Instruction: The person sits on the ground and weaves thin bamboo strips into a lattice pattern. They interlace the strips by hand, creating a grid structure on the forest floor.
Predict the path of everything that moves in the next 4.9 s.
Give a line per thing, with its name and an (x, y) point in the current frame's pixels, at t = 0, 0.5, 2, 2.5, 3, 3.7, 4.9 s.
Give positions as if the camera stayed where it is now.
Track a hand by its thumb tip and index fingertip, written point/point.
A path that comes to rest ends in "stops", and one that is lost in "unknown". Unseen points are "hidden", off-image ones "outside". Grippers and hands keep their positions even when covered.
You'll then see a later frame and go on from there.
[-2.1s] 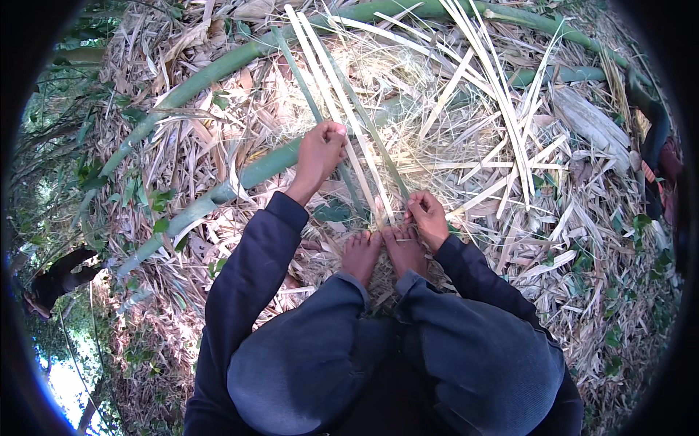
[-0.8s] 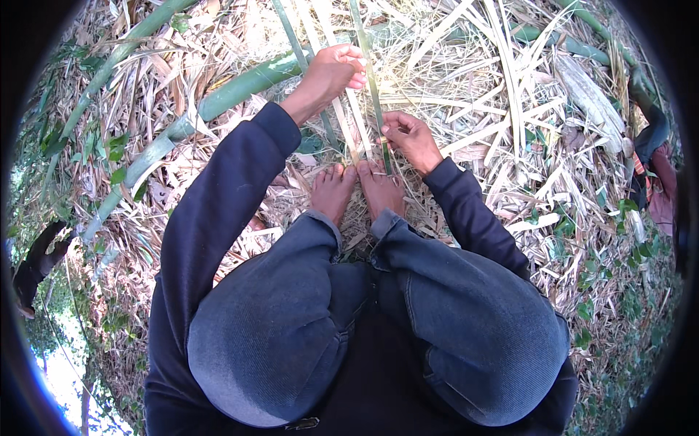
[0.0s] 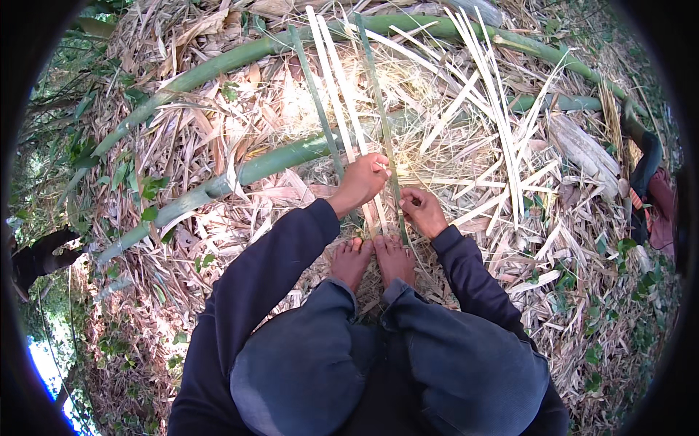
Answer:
thin dark green bamboo strip: (382, 118) (376, 120) (377, 135) (370, 115) (371, 116) (373, 123) (369, 113)
left hand: (388, 171)/(385, 165) (385, 175)/(382, 154) (385, 193)/(389, 158) (379, 192)/(384, 160) (350, 182)/(341, 186) (351, 178)/(347, 185) (335, 181)/(336, 181)
right hand: (400, 201)/(398, 195) (400, 200)/(397, 197) (395, 198)/(392, 194) (397, 202)/(394, 200) (394, 198)/(399, 198) (393, 193)/(394, 197) (508, 150)/(511, 149)

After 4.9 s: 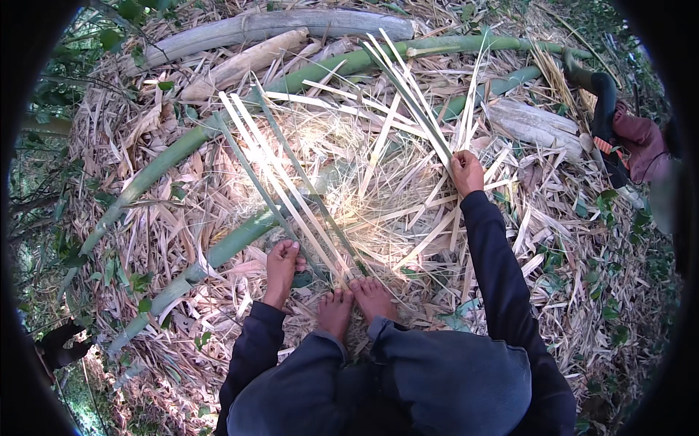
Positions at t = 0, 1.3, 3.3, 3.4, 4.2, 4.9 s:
pale flat bamboo strip: (424, 118) (303, 200) (319, 125) (320, 125) (322, 142) (350, 192)
left hand: (296, 243)/(297, 243) (283, 193)/(286, 194) (246, 150)/(249, 146) (247, 150)/(249, 146) (248, 183)/(245, 180) (279, 234)/(276, 233)
right hand: (453, 160)/(456, 158) (371, 227)/(372, 217) (337, 119)/(346, 118) (336, 118)/(345, 118) (337, 132)/(339, 131) (364, 182)/(365, 180)

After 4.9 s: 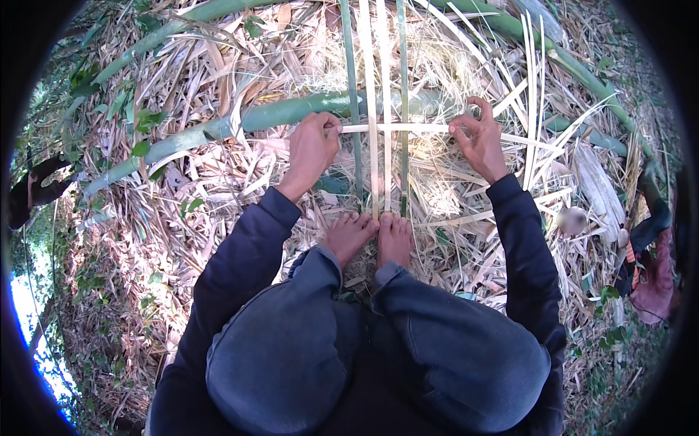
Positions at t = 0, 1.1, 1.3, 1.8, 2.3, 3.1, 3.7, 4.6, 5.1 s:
pale flat bamboo strip: (437, 129) (435, 157) (435, 157) (433, 157) (427, 164) (426, 175) stops
long cream bamboo strip: (370, 78) (370, 78) (370, 78) (370, 78) (370, 78) (370, 78) (370, 78) (378, 90) (369, 97)
left hand: (338, 128)/(335, 124) (337, 153)/(334, 150) (335, 152)/(332, 148) (337, 156)/(335, 153) (338, 166)/(335, 162) (338, 173)/(335, 171) (318, 180)/(317, 171) (374, 160)/(385, 142) (368, 159)/(380, 144)
right hand: (454, 128)/(455, 126) (447, 155)/(457, 142) (450, 154)/(461, 139) (420, 161)/(423, 152) (418, 170)/(420, 160) (420, 180)/(421, 172) stops

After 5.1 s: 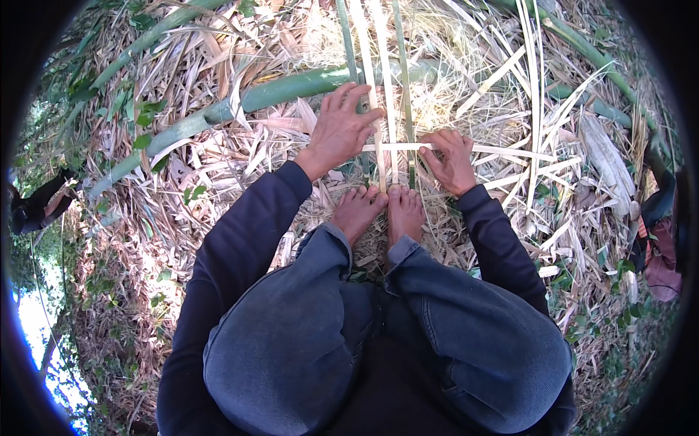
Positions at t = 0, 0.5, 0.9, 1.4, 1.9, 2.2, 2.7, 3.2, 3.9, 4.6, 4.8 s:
left hand: (372, 130)/(383, 114) (373, 130)/(383, 114) (372, 131)/(382, 115) (355, 151)/(356, 143) (354, 153)/(355, 148) (354, 155)/(354, 152) (355, 156)/(355, 152) (361, 150)/(362, 143) (362, 158)/(364, 148) (363, 157)/(364, 147) unknown
right hand: (423, 151)/(424, 143) (433, 152)/(432, 143) (437, 154)/(436, 145) (427, 153)/(428, 146) stops

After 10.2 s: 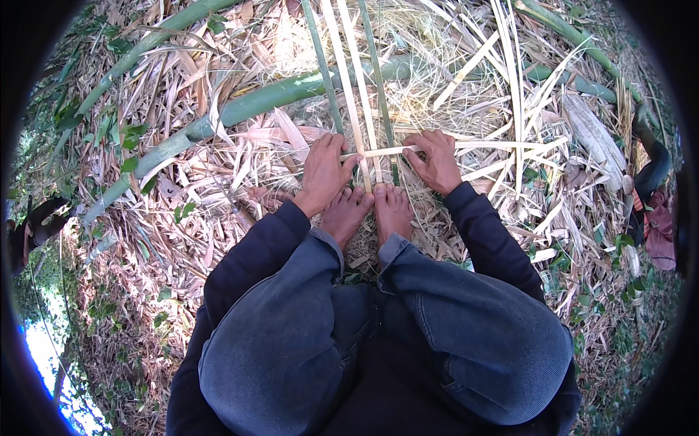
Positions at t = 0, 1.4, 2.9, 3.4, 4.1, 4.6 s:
left hand: (358, 157)/(344, 150) (358, 157)/(344, 150) (360, 160)/(344, 150) (360, 160)/(344, 150) (367, 156)/(366, 150) (367, 155)/(366, 151)
right hand: (408, 152)/(409, 146) (403, 144)/(404, 139) (389, 136)/(396, 137) (390, 134)/(396, 137) stops

